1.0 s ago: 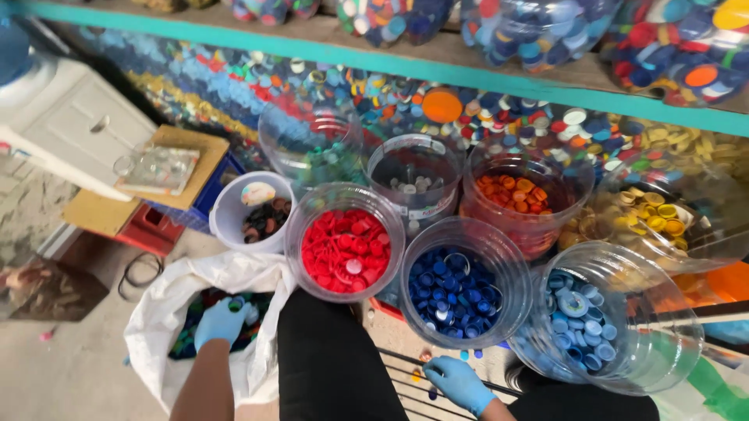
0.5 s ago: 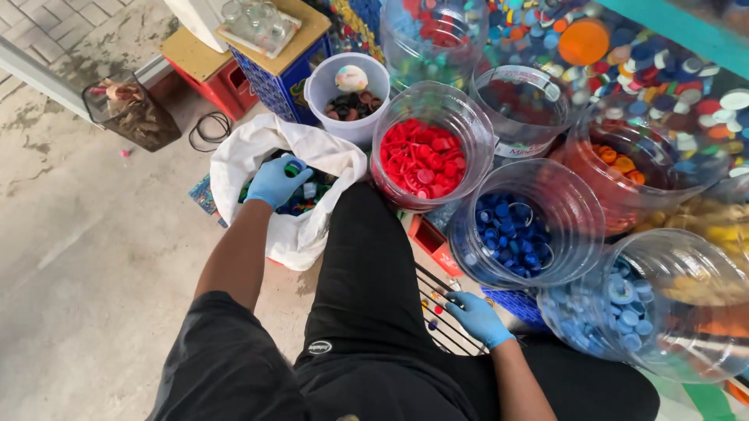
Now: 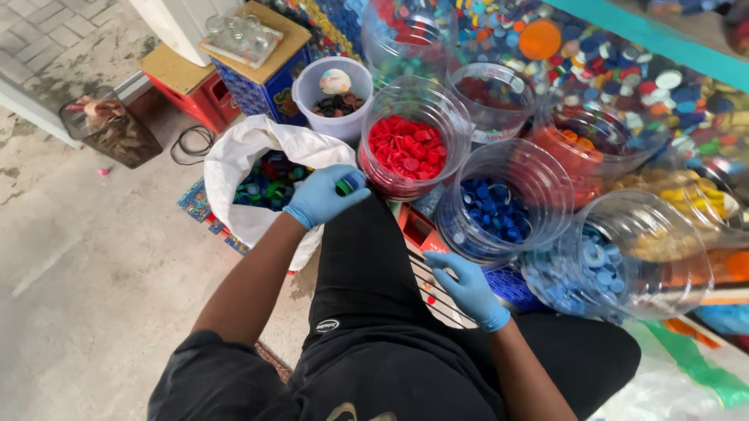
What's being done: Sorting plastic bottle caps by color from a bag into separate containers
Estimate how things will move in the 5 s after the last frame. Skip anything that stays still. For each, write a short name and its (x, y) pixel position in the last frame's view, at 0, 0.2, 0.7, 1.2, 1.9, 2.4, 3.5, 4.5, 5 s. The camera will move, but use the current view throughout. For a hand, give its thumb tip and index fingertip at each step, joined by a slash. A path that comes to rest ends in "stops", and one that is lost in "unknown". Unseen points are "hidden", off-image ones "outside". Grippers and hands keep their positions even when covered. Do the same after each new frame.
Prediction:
green bottle cap: (343, 187) (411, 238) (475, 248) (482, 252) (465, 253) (443, 289) (451, 272) hidden hidden
dark blue bottle cap: (351, 182) (421, 235) (485, 247) (492, 248) (532, 243) (615, 228) hidden hidden hidden
white bottle cap: hidden (424, 212) (491, 227) (492, 226) hidden hidden hidden hidden (458, 254)
light blue bottle cap: hidden (430, 234) (613, 244) hidden hidden hidden hidden hidden hidden
left hand: (370, 193)/(364, 178) (430, 251)/(438, 229) (493, 264)/(504, 244) (503, 264)/(514, 237) (487, 270)/(498, 248) (471, 279)/(478, 273) (460, 285)/(467, 276) (456, 272)/(469, 274) (454, 269)/(464, 267)
right hand: (432, 270)/(422, 254) (438, 251)/(439, 232) (602, 262)/(613, 263) (522, 259)/(536, 231) (544, 246)/(534, 223) (620, 241)/(632, 215) (444, 273)/(448, 253) (593, 212)/(632, 210) (474, 181)/(465, 167)

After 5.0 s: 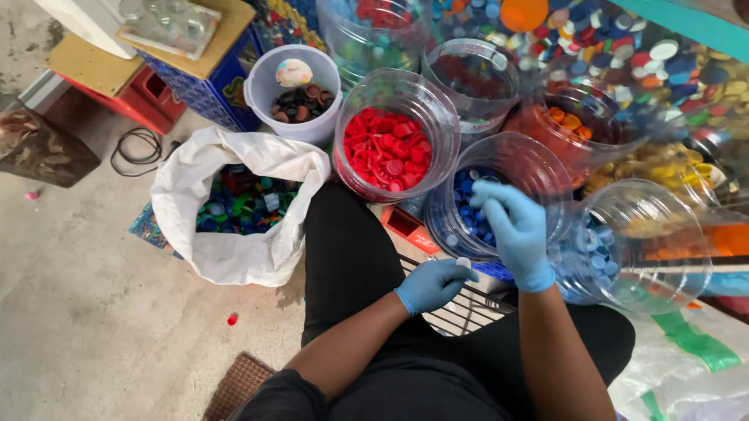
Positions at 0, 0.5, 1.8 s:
white bottle cap: (463, 264) (504, 271) (524, 276)
left hand: (462, 281)/(472, 277) (488, 283)/(511, 292) (525, 288)/(526, 284)
right hand: (486, 201)/(475, 186) (507, 267)/(506, 252) (517, 281)/(513, 260)

